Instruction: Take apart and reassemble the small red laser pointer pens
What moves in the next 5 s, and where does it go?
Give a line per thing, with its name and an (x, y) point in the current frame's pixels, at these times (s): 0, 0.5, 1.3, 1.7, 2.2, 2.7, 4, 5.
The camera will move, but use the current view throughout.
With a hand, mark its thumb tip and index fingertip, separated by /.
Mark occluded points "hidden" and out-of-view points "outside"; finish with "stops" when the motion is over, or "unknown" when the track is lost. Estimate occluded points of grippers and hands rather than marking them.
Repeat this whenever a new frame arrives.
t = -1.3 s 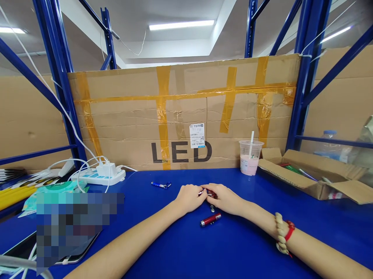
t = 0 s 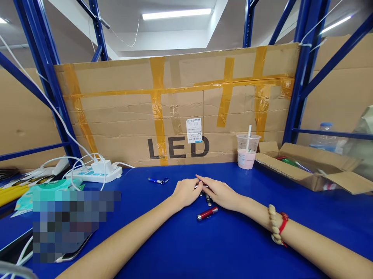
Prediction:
right hand: (203, 187)/(196, 176) (203, 189)/(195, 178) (202, 192)/(194, 186) (203, 192)/(194, 188) (204, 191)/(197, 189) stops

